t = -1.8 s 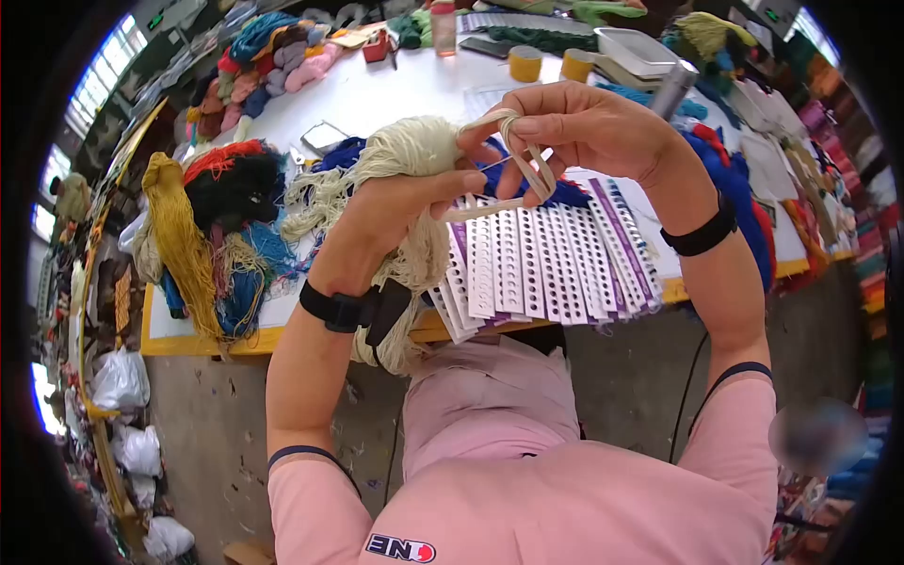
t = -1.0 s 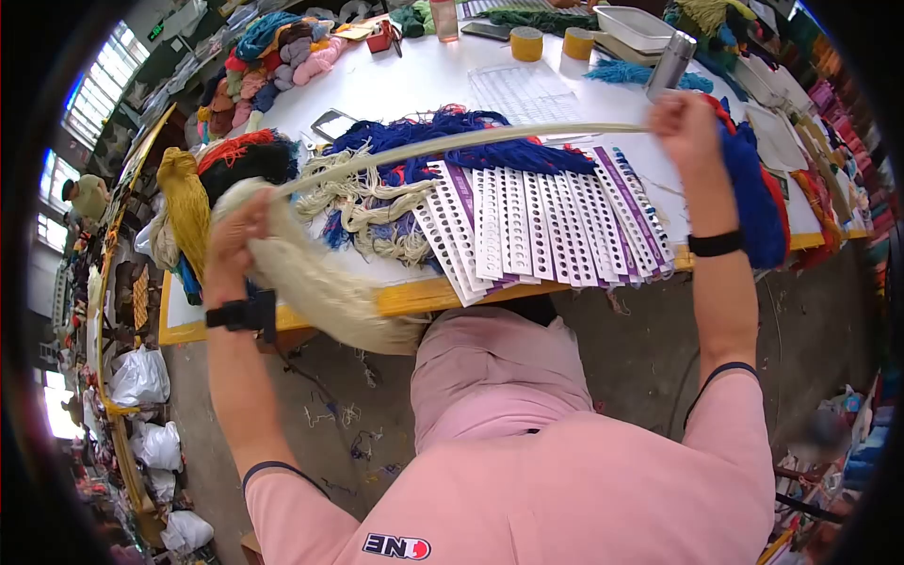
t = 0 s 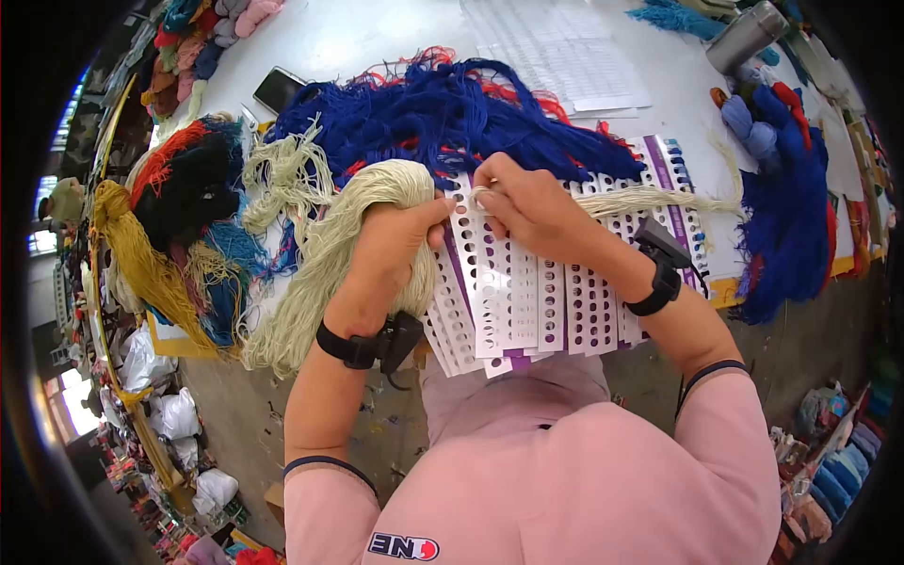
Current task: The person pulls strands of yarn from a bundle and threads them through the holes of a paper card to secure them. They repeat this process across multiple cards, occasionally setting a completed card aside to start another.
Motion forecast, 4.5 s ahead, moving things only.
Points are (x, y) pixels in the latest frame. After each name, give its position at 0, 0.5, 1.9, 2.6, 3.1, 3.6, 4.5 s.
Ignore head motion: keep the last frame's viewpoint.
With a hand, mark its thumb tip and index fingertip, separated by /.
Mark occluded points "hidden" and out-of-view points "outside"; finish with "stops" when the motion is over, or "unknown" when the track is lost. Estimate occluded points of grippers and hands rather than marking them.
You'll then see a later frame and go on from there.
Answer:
pale green yarn bundle: (346, 233) (344, 227) (378, 201) (325, 240) (340, 253) (150, 266) (318, 259)
pale green yarn strands: (636, 201) (674, 198) (637, 188) (433, 200) (395, 197) (369, 218) hidden
left hand: (449, 204)/(450, 207) (452, 198)/(456, 196) (436, 205)/(442, 196) (418, 194)/(428, 187) (335, 180)/(348, 183) unknown
right hand: (484, 194)/(489, 200) (471, 188)/(477, 180) (488, 191)/(493, 189) (464, 204)/(469, 192) (463, 197)/(471, 191) (480, 155)/(483, 166) (455, 220)/(456, 228)

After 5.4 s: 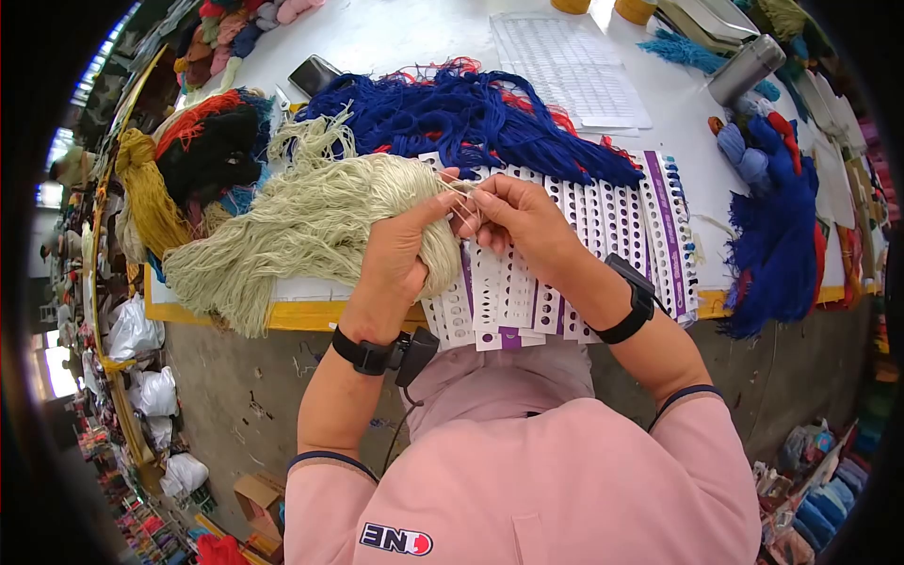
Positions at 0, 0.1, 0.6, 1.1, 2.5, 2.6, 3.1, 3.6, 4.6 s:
left hand: (448, 198)/(455, 175) (446, 196)/(456, 176) (440, 191)/(450, 174) (451, 199)/(455, 176) (418, 173)/(454, 168) (415, 174)/(445, 167) (414, 177)/(445, 174) (441, 201)/(444, 175) (414, 181)/(445, 174)
right hand: (480, 192)/(471, 208) (479, 194)/(472, 211) (479, 195)/(468, 214) (480, 196)/(468, 217) (444, 209)/(442, 208) (449, 211)/(445, 208) (461, 209)/(459, 214) (468, 199)/(459, 214) (452, 207)/(445, 203)

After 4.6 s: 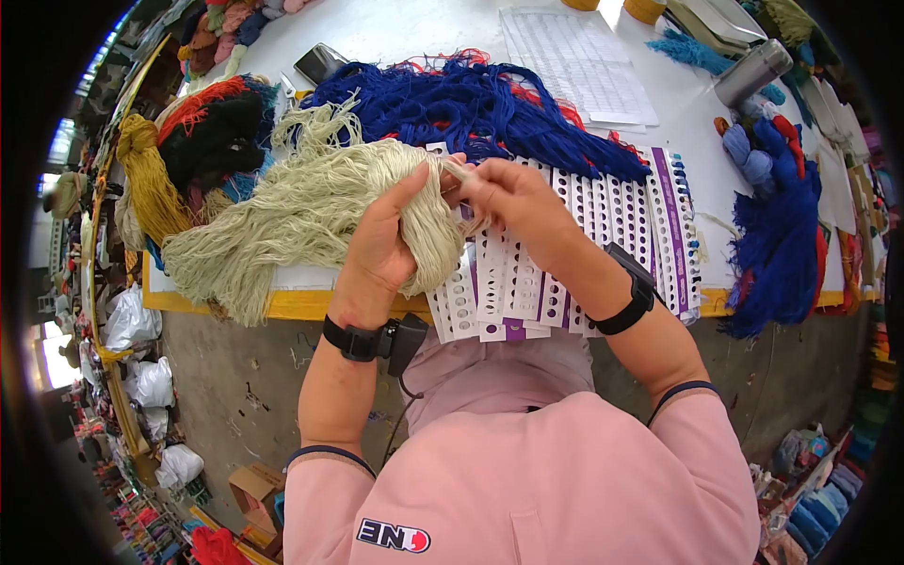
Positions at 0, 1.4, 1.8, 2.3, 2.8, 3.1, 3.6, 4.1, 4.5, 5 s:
pale green yarn bundle: (336, 202) (333, 201) (332, 205) (333, 204) (332, 204) (332, 205) (330, 206) (255, 224) (250, 186) (316, 156)
pale green yarn strands: (458, 172) (466, 181) (464, 183) (466, 180) (463, 184) (465, 181) (460, 174) (461, 173) (548, 77) (715, 199)
left hand: (424, 167)/(455, 162) (430, 197)/(436, 179) (449, 198)/(441, 160) (447, 199)/(443, 174) (412, 169)/(436, 156) (421, 176)/(442, 155) (421, 183)/(441, 177) (153, 204)/(170, 171) (72, 217)/(70, 211) (444, 119)/(452, 127)
right hand: (461, 195)/(454, 191) (481, 195)/(475, 205) (474, 200)/(465, 207) (479, 192)/(473, 203) (458, 209)/(453, 212) (454, 204)/(448, 206) (460, 188)/(454, 192) (554, 163)/(544, 174) (821, 161)/(824, 185) (598, 162)/(586, 161)

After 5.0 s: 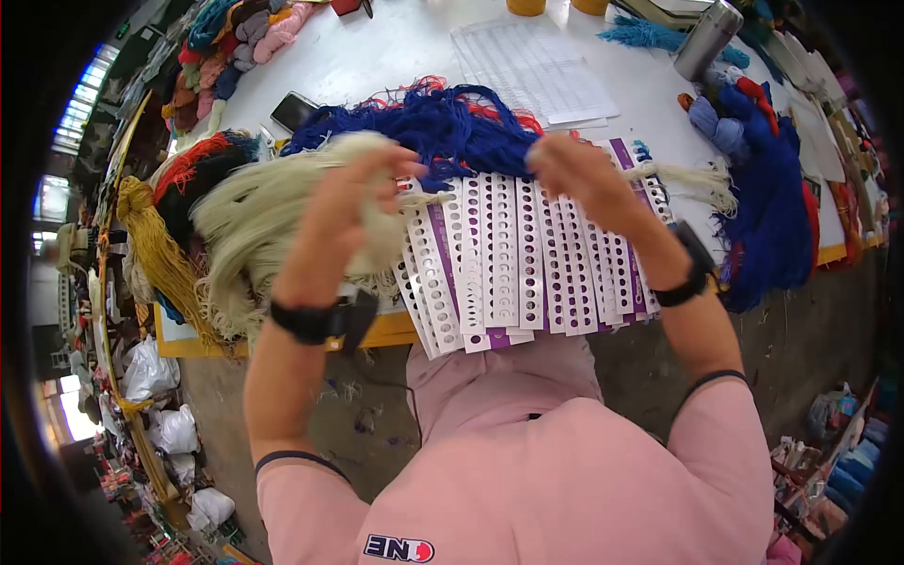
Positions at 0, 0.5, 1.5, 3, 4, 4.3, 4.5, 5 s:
pale green yarn bundle: (290, 205) (332, 204) (334, 199) (362, 206) (331, 191) (337, 188) (338, 189) (257, 220)
pale green yarn strands: (671, 175) (636, 172) (624, 178) (630, 178) (453, 197) (460, 191) (462, 193) (400, 203)
left hand: (395, 153)/(405, 159) (473, 195)/(468, 196) (449, 196)/(443, 194) (477, 235)/(478, 211) (434, 179)/(441, 173) (452, 194)/(452, 195) (454, 191)/(451, 195) (185, 165)/(189, 156)
right hand: (545, 164)/(536, 166) (491, 180)/(495, 188) (484, 196)/(491, 193) (485, 187)/(491, 188) (472, 201)/(474, 186) (476, 187)/(480, 187) (474, 192)/(478, 187) (478, 202)/(479, 190)

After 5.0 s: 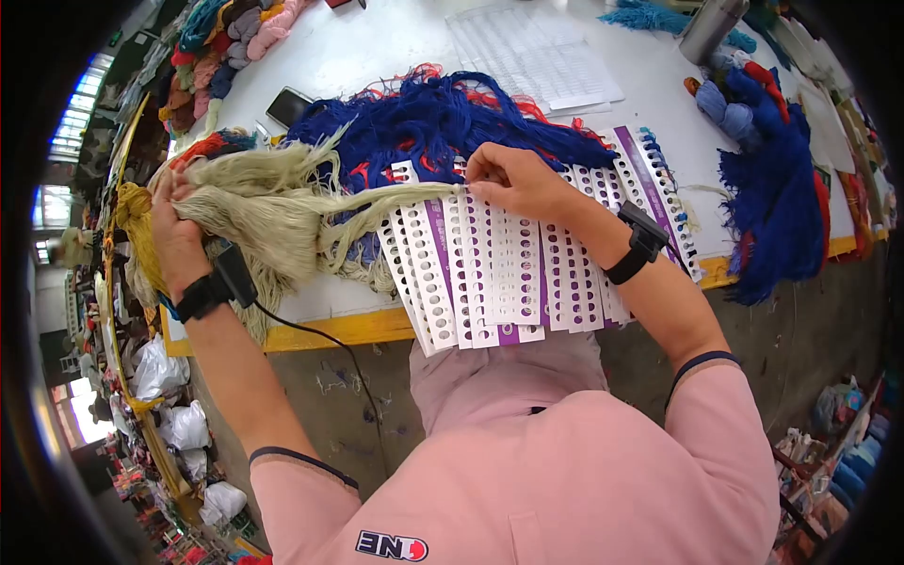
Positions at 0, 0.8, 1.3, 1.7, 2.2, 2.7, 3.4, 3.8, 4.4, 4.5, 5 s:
pale green yarn bundle: (254, 219) (326, 222) stops
pale green yarn strands: hidden (438, 194) (443, 202) (446, 201) (446, 196) (443, 197) (451, 197) (449, 190) (455, 203) stops
left hand: (178, 170)/(182, 160) (413, 196)/(427, 174) (426, 217)/(426, 182) (428, 219)/(424, 181) (416, 206)/(431, 180) (411, 205)/(424, 178) (426, 218)/(426, 182) (425, 216)/(424, 185) (419, 212)/(422, 188) (424, 220)/(423, 190) (427, 224)/(425, 195)
right hand: (476, 194)/(478, 181) (454, 205)/(454, 215) (458, 212)/(458, 218) (449, 217)/(454, 221) (456, 204)/(457, 209) (444, 216)/(445, 219) (446, 218)/(437, 215) (446, 199)/(449, 206) (447, 225)/(442, 221) (448, 225)/(445, 221) (453, 218)/(451, 218)

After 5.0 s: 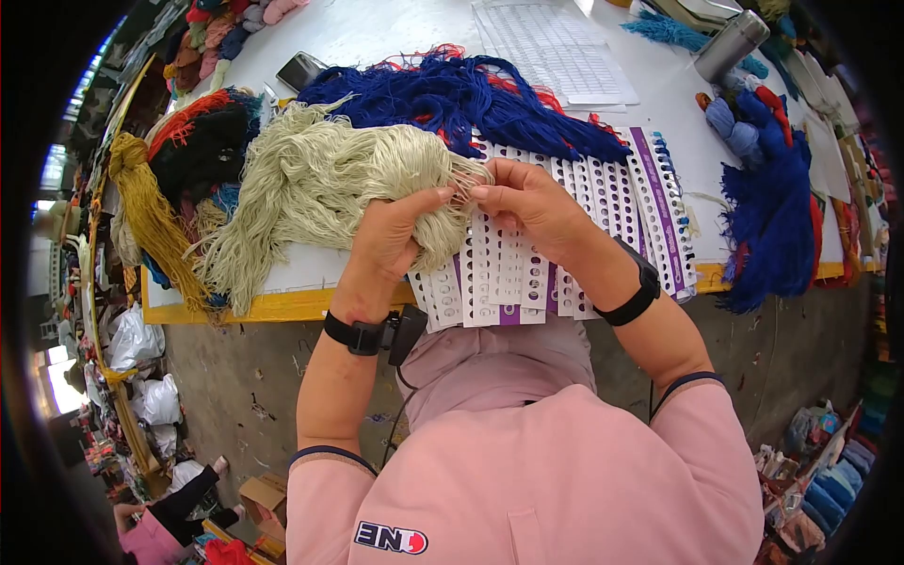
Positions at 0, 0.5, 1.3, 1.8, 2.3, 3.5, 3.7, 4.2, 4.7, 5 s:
pale green yarn bundle: (343, 177) (339, 176) (347, 177) (298, 211) (242, 233) (370, 152) (363, 154) (373, 138) (393, 157) (327, 149)
pale green yarn strands: (475, 174) (468, 174) (474, 172) (458, 161) (691, 177) (665, 175) (663, 174) (659, 178) (670, 179) (449, 143)
left hand: (447, 192)/(446, 164) (440, 180)/(443, 161) (453, 191)/(453, 169) (242, 219)/(264, 194) (102, 248)/(97, 241) (504, 165)/(504, 163) (497, 166)/(494, 168) (480, 141)/(484, 145) (516, 189)/(522, 170) (279, 110)/(291, 97)
right hand: (474, 189)/(471, 190) (457, 199)/(452, 197) (464, 180)/(463, 185) (529, 162)/(532, 179) (840, 219)/(841, 220) (517, 160)/(518, 161) (524, 166)/(529, 167) (516, 174)/(523, 164) (521, 159)/(527, 165) (532, 163)/(537, 163)

